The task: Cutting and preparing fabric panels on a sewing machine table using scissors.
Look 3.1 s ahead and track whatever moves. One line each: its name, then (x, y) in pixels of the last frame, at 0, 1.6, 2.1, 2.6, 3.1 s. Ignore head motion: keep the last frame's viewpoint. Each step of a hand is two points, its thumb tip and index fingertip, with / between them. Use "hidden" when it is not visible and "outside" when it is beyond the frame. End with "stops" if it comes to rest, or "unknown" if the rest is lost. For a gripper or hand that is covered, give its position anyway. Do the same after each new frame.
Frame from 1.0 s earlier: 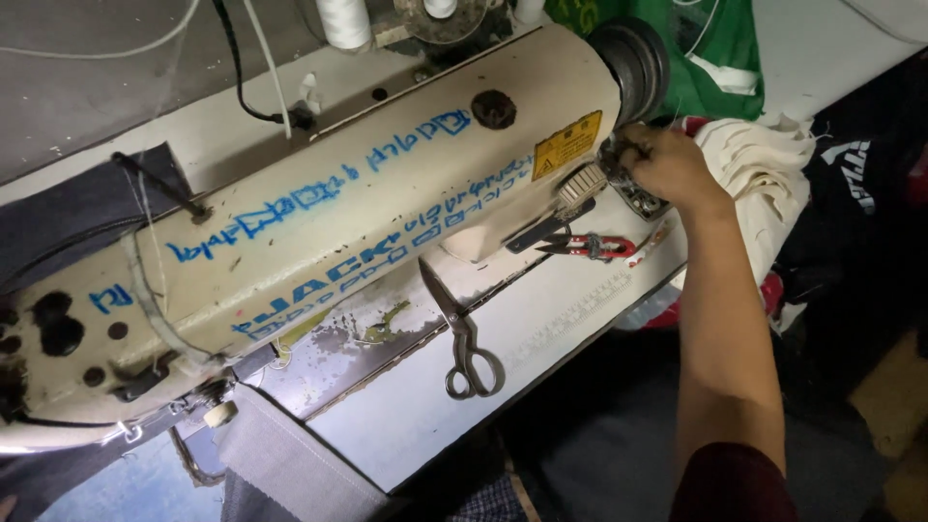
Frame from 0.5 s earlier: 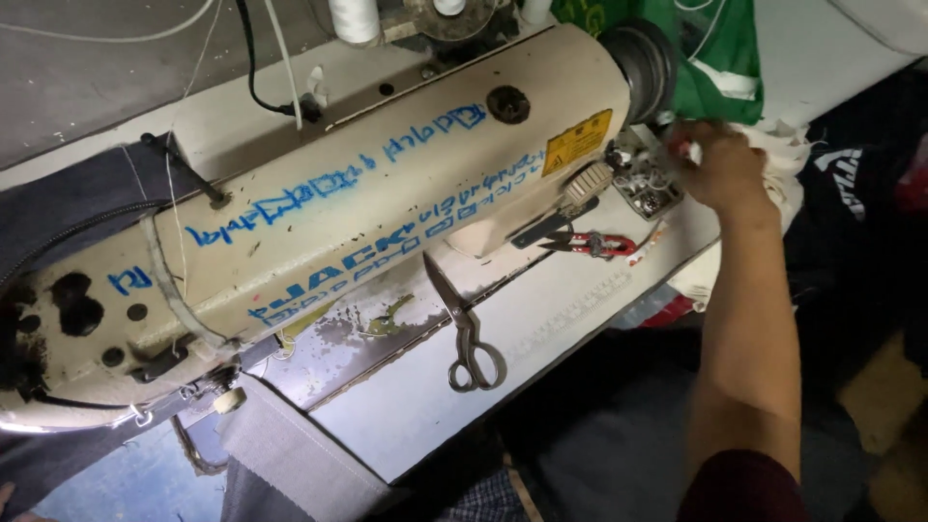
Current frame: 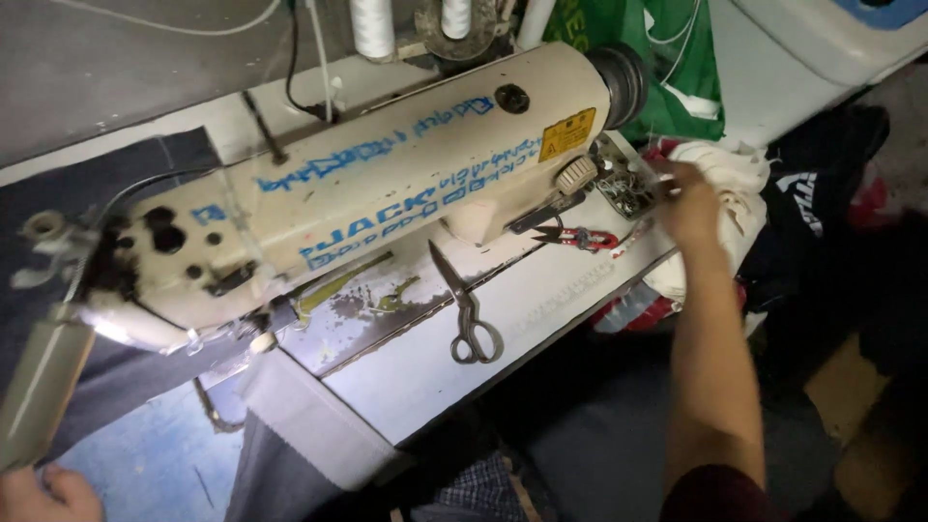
dark fabric panel with light grey underside: (297, 464) (312, 493) outside outside outside
right hand: (663, 193)/(653, 167) (350, 497)/(286, 493) (342, 491)/(296, 485) (392, 452)/(359, 427) outside

